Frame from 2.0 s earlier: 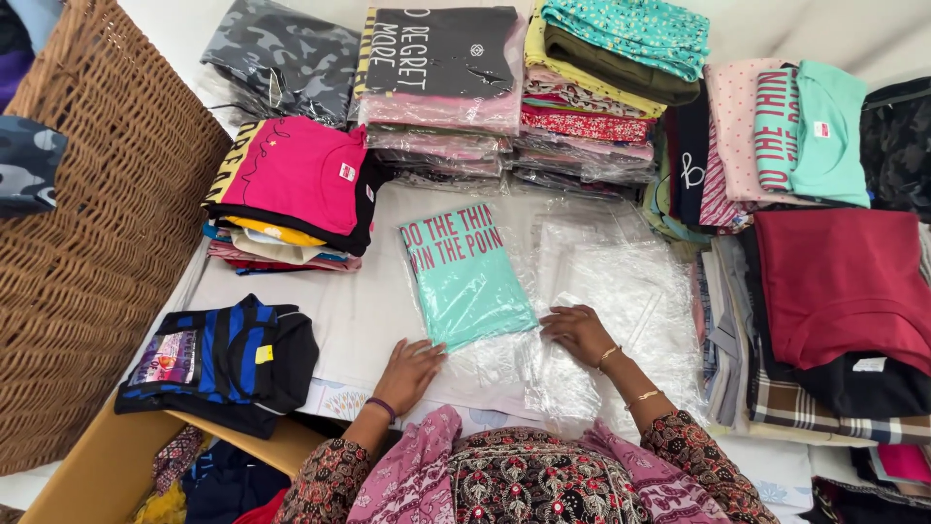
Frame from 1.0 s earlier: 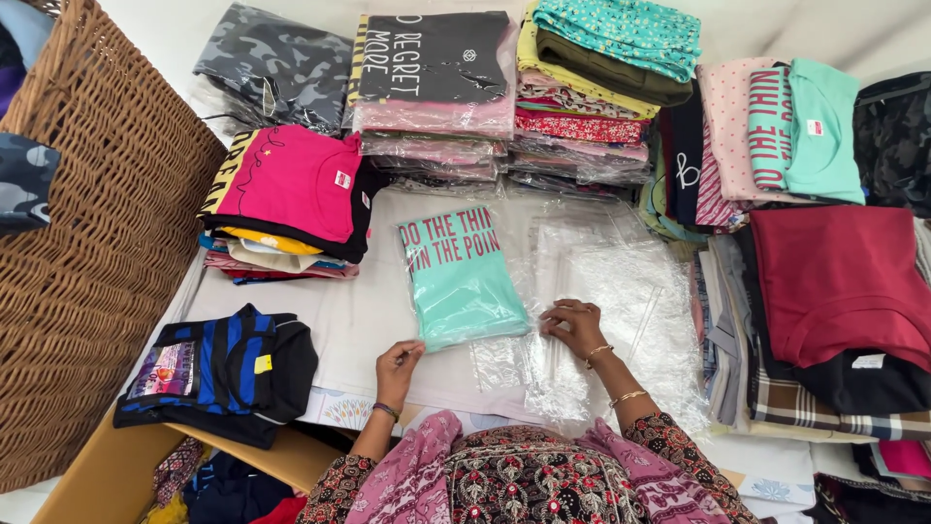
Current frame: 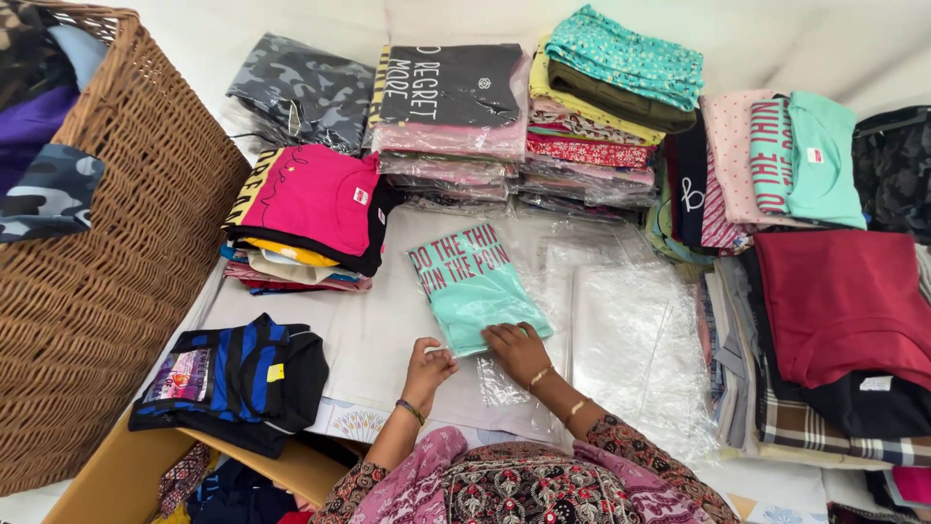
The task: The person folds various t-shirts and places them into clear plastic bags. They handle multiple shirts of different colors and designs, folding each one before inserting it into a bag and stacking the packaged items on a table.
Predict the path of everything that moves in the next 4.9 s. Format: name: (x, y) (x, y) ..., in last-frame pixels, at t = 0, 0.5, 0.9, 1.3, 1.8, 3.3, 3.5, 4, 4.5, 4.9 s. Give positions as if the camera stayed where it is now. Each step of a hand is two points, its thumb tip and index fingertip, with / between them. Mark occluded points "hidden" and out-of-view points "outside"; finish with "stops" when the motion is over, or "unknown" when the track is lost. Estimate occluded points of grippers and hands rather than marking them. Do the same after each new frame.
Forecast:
mint green t-shirt in clear bag: (477, 288) (473, 278) (478, 319) (470, 321) (471, 319) (481, 284) (464, 139) (451, 98) stops
left hand: (447, 356)/(440, 343) (398, 340)/(409, 337) (411, 341)/(391, 322) (465, 334)/(449, 300) (465, 330)/(450, 297) (412, 310)/(404, 275) (383, 168)/(371, 127) (382, 148)/(388, 135) (387, 130)/(369, 123) (386, 131)/(377, 120)
right hand: (495, 351)/(485, 330) (557, 265)/(553, 266) (527, 305)/(542, 286) (492, 321)/(500, 287) (492, 318)/(500, 285) (547, 303)/(547, 251) (539, 161)/(554, 104) (517, 120)/(540, 75) (492, 80)/(520, 30) (504, 59)/(535, 25)

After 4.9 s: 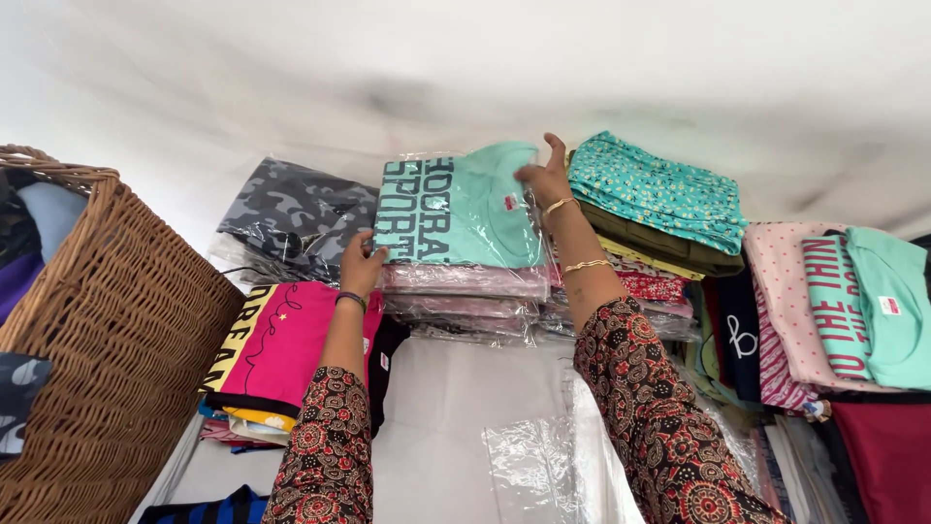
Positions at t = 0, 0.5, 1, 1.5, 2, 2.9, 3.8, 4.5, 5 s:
pink DREAM t-shirt: (285, 342) (285, 342) (285, 342) (285, 342) (285, 342) (285, 342) (283, 334) (283, 328) (293, 364)
clear plastic bag: (532, 475) (532, 475) (532, 475) (529, 483) (519, 465) (461, 463) (458, 500) stops
left hand: (385, 245)/(375, 231) (386, 238)/(367, 223) (401, 400)/(394, 386) (560, 509)/(544, 477) (531, 484)/(528, 480) outside (303, 355)/(280, 348) (191, 338)/(179, 339) (275, 355)/(263, 332)
right hand: (516, 177)/(547, 136) (493, 202)/(514, 176) (590, 460)/(608, 409) (637, 474)/(633, 444) outside/(589, 485) (545, 518)/(522, 481) outside/(550, 497) outside/(567, 504) (556, 512)/(546, 482)

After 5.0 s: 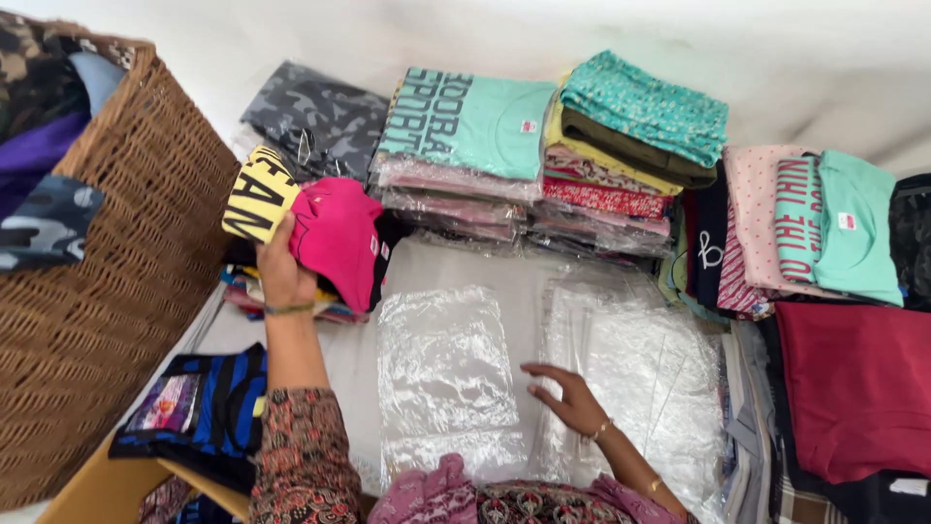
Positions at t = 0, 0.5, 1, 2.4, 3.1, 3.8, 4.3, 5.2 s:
pink DREAM t-shirt: (305, 230) (445, 345) (465, 358) (614, 382) (526, 423) (531, 366) (481, 340) (485, 337)
clear plastic bag: (447, 381) (447, 381) (447, 381) (447, 334) (456, 331) (482, 341) (459, 343) (462, 344)
left hand: (291, 215)/(281, 196) (455, 336)/(435, 312) (440, 397)/(420, 383) (484, 387)/(473, 387) (499, 375)/(500, 365) (542, 395)/(545, 369) (519, 410)/(532, 388) (539, 416)/(555, 394)
right hand: (528, 389)/(521, 368) (513, 340)/(489, 352) (481, 381)/(474, 350) (615, 388)/(612, 367) (569, 446)/(544, 426) (547, 400)/(545, 383) (501, 370)/(491, 348) (507, 353)/(499, 344)

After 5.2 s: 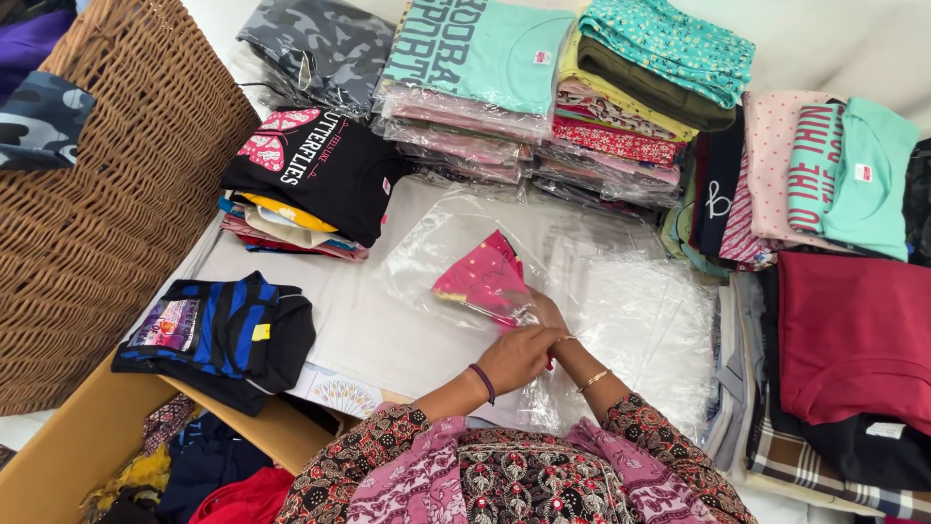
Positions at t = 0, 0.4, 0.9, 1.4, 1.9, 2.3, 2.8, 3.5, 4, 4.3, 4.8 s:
pink DREAM t-shirt: (492, 285) (475, 275) (461, 278) (473, 289) (466, 296) (456, 286) (454, 283) (464, 288) (468, 283) (472, 296) (439, 295)
clear plastic bag: (473, 277) (455, 275) (461, 290) (474, 303) (469, 309) (460, 297) (456, 290) (467, 291) (470, 283) (472, 296) (439, 295)
left hand: (543, 352)/(560, 331) (541, 363)/(550, 349) (525, 371)/(536, 369) (410, 309)/(382, 294) (406, 302)/(405, 287) (429, 393)/(451, 356) (426, 361)/(434, 340) (421, 358)/(421, 341) (456, 348)/(467, 324) (456, 362)/(456, 323) (379, 202)/(354, 173)
right hand: (513, 298)/(506, 289) (488, 301)/(482, 280) (478, 308)/(471, 288) (468, 340)/(471, 301) (470, 343)/(465, 311) (535, 358)/(521, 360) (562, 328)/(538, 316) (536, 318)/(534, 314) (527, 327)/(534, 305) (525, 324)/(518, 310) (507, 281)/(501, 282)

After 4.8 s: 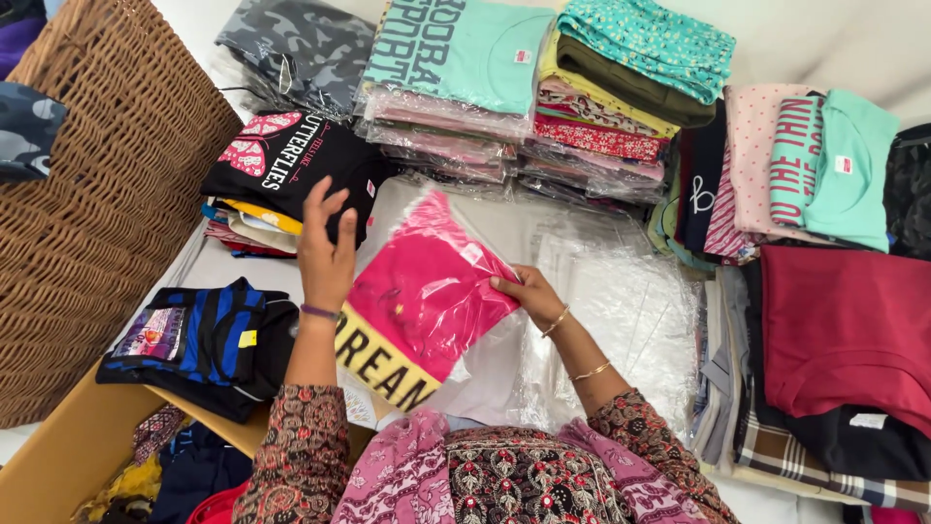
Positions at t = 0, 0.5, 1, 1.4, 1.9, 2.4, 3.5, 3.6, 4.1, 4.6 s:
pink DREAM t-shirt: (422, 298) (435, 300) (437, 306) (438, 174) (473, 56) (466, 51) (457, 74) stops
clear plastic bag: (422, 298) (435, 303) (437, 309) (438, 178) (472, 59) (466, 54) (457, 76) stops
left hand: (351, 209)/(325, 180) (369, 334)/(343, 326) (387, 331)/(375, 324) (379, 218)/(367, 184) (397, 73)/(392, 55) (458, 26)/outside (454, 52)/(432, 22) (450, 40)/(427, 5) (427, 283)/(425, 275) (537, 338)/(530, 314)
right hand: (490, 282)/(484, 283) (499, 289)/(516, 288) (488, 292)/(490, 280) (531, 174)/(536, 132) (532, 68)/(563, 30) (475, 26)/outside (475, 54)/(495, 32) (480, 45)/(496, 13) (577, 321)/(597, 287) (563, 326)/(560, 313)

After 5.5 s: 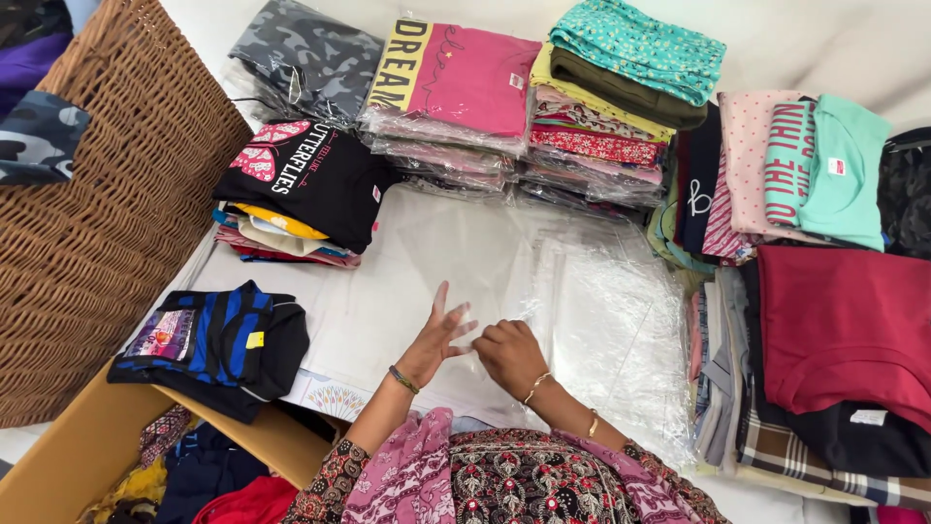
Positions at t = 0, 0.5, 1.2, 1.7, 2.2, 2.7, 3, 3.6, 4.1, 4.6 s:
clear plastic bag: (477, 284) (420, 279) (404, 245) (404, 245) (404, 245) (404, 245) (404, 245) (415, 270) (412, 277) (452, 280)
black butterfly t-shirt: (304, 179) (304, 179) (304, 179) (315, 173) (345, 228) (451, 292) (462, 284) (552, 267) (522, 351) (528, 370)
left hand: (456, 315)/(442, 285) (389, 288)/(357, 275) (319, 206)/(279, 216) (301, 171)/(265, 181) (370, 206)/(351, 197) (422, 313)/(377, 300) (477, 343)/(468, 323) (468, 354)/(454, 357) (453, 356)/(456, 348) (449, 356)/(470, 338)
right hand: (479, 353)/(479, 350) (521, 337)/(522, 318) (560, 321)/(563, 309) (549, 320)/(547, 312) (542, 290)/(520, 279) (482, 293)/(496, 271) (455, 306)/(463, 296) (569, 294)/(556, 271) (550, 376)/(526, 358) (549, 389)/(530, 378)

